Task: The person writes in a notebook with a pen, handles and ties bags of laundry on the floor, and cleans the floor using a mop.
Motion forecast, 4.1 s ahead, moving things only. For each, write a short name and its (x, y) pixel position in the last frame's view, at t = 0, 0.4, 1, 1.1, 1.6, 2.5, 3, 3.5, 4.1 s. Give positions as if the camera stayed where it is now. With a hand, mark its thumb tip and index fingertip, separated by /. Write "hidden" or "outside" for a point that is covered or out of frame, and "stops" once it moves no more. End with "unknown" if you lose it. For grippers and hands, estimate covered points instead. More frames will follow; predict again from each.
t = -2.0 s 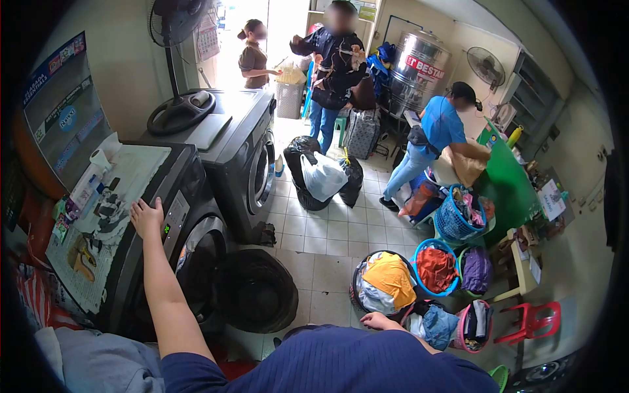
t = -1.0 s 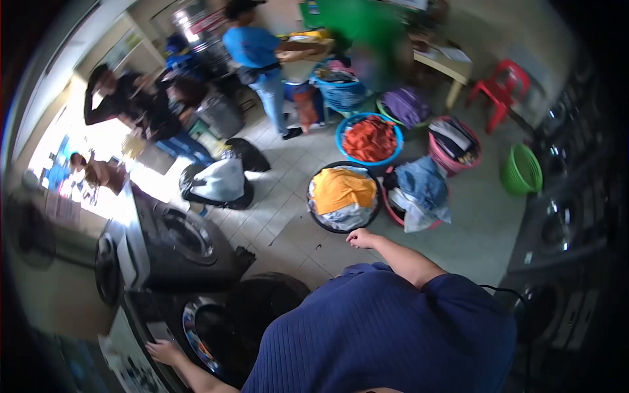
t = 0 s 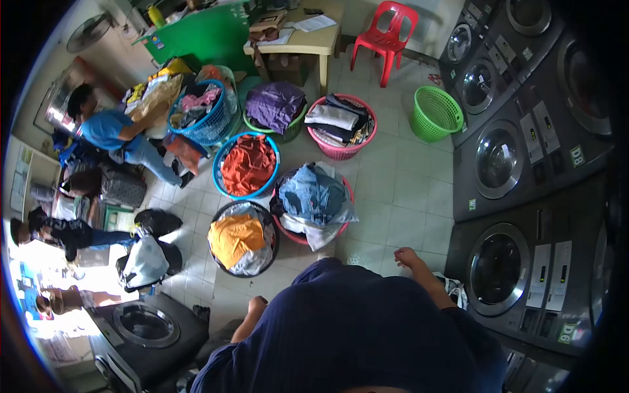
left hand: (268, 304)/(265, 303) (284, 185)/(281, 189) (343, 215)/(336, 219) (344, 204)/(341, 206) (360, 155)/(359, 159) (486, 222)/(498, 242) (471, 226)/(482, 250) (421, 119)/(415, 125) (409, 75)/(407, 81)
right hand: (394, 255)/(393, 255) (410, 229)/(408, 229) (439, 154)/(436, 155) (424, 124)/(420, 124) (411, 104)/(410, 105) (373, 91)/(371, 95) (367, 83)/(365, 86) (389, 73)/(387, 76) (369, 25)/(368, 28)

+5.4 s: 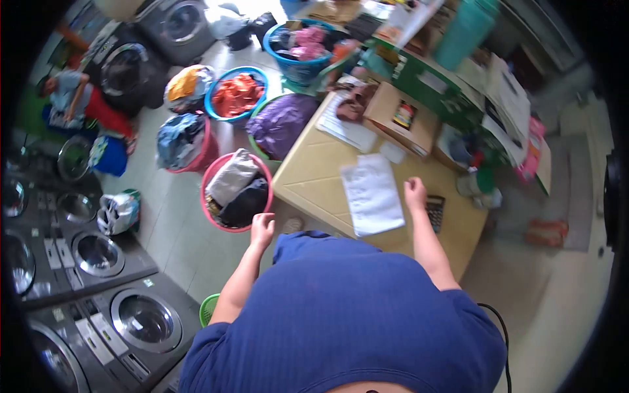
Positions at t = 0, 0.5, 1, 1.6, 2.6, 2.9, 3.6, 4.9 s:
ballpoint pen: hidden (420, 195) (422, 195) (424, 182) (404, 183) stops
left hand: (274, 222)/(274, 216) (328, 220)/(329, 213) (360, 206)/(364, 190) (385, 195)/(388, 179) stops
right hand: (406, 183)/(410, 183) (396, 200)/(401, 195) (421, 206)/(423, 200) (423, 187)/(422, 189) (388, 171)/(395, 174) stops

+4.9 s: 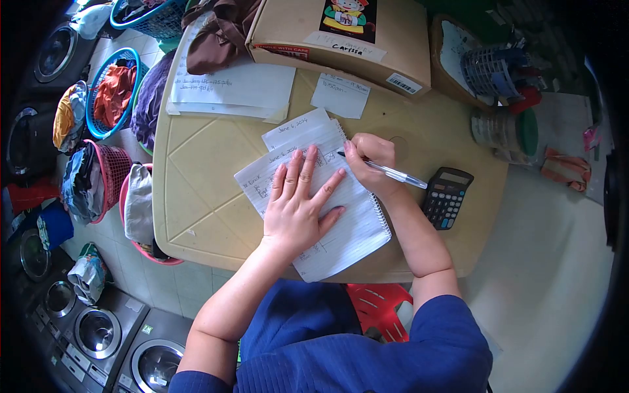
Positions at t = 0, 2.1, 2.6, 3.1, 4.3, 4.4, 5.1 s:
ballpoint pen: (384, 170) (378, 166) (393, 145) (361, 160) (319, 186) (320, 185) (337, 181)
spiral notebook: (314, 198) (314, 198) (314, 198) (314, 198) (314, 198) (314, 198) (306, 216)
red plastic chair: (374, 309) (374, 309) (374, 309) (374, 309) (260, 280) (247, 274) hidden
right hand: (351, 146)/(366, 157) (343, 142)/(359, 153) (352, 133)/(365, 145) (326, 140)/(337, 130) (301, 169)/(292, 156) (302, 167)/(294, 156) (316, 165)/(309, 159)

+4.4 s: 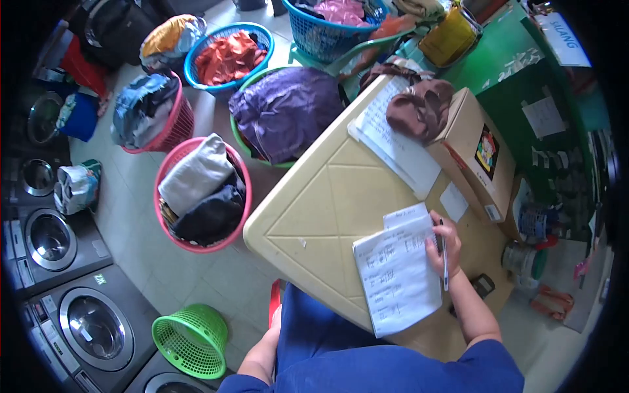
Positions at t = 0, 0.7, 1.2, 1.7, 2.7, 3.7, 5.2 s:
ballpoint pen: (444, 255) (446, 257) (443, 268) (459, 320) (432, 291) stops
spiral notebook: (398, 273) (396, 276) (397, 285) stops
left hand: (288, 310)/(285, 307) (294, 255)/(295, 250) (362, 360)/(368, 349) unknown
right hand: (433, 239)/(439, 230) (438, 241)/(442, 236) (440, 251)/(440, 246) (472, 300)/(461, 279) (414, 274)/(422, 282) (416, 271)/(422, 281) (422, 269)/(428, 275)

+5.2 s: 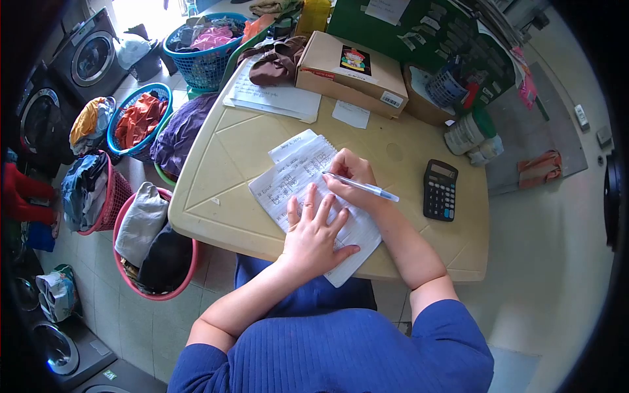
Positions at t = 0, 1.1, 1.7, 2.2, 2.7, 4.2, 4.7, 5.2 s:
ballpoint pen: (362, 187) (362, 183) (363, 182) (366, 183) (362, 182) (376, 193) (372, 194) (369, 200)
right hand: (329, 172)/(340, 174) (329, 174)/(342, 183) (331, 173)/(342, 181) (334, 171)/(344, 180) (334, 169)/(345, 178) (359, 165)/(346, 168) (347, 169)/(342, 171) (342, 176)/(335, 177)

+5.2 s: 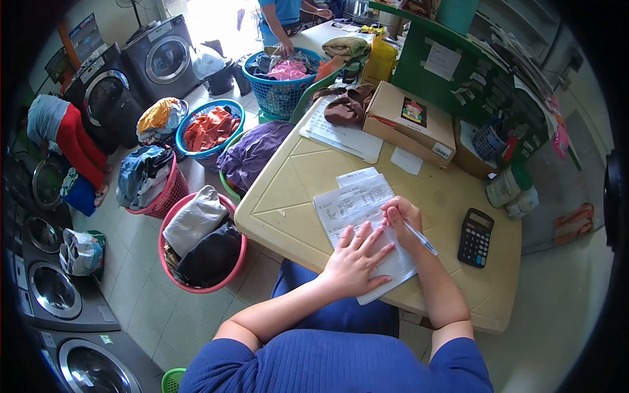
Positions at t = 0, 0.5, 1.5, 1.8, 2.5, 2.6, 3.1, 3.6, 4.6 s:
ballpoint pen: (412, 232) (422, 226) (419, 215) (420, 218) (417, 222) (419, 220) (407, 223) stops
right hand: (393, 208)/(388, 209) (404, 201)/(393, 206) (397, 199)/(394, 203) (403, 200)/(392, 205) (401, 201)/(393, 205) (406, 199)/(395, 203) (382, 210)/(392, 214) (380, 209)/(391, 218) (385, 206)/(389, 212)

